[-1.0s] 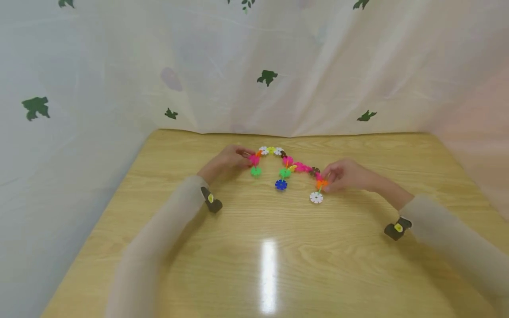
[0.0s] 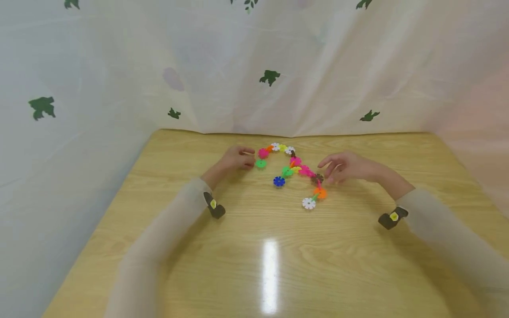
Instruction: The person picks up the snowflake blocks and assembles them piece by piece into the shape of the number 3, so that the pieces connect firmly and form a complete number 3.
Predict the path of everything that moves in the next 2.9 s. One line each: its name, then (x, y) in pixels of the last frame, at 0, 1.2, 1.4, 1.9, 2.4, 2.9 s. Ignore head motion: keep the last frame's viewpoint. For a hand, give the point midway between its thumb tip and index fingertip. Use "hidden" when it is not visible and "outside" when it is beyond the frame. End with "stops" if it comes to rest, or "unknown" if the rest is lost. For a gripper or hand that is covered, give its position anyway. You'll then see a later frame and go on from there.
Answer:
left hand: (256, 157) (272, 155) stops
right hand: (324, 175) (316, 192) (314, 193) stops

